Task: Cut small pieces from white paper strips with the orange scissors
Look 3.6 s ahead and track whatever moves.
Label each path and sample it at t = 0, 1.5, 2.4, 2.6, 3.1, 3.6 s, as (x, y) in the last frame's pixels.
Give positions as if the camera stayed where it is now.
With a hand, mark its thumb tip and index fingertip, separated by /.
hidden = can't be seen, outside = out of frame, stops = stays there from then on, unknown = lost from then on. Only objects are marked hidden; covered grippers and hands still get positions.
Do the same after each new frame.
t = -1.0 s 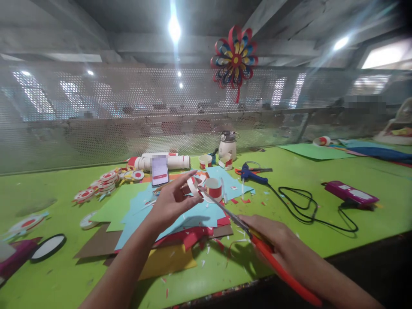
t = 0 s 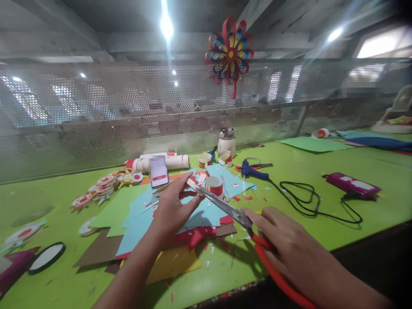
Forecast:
orange-handled scissors: (248, 225) (253, 225) (254, 227) (256, 228) stops
white paper strip with red print: (193, 185) (198, 190) stops
left hand: (203, 195)/(195, 172) (208, 200)/(207, 180) (208, 200)/(206, 182) (210, 200)/(208, 185) (208, 200)/(204, 179) (207, 200)/(205, 182)
right hand: (263, 240)/(243, 215) (264, 234)/(246, 215) (266, 234)/(247, 218) (267, 238)/(247, 222) (278, 242)/(254, 222) (277, 241)/(251, 220)

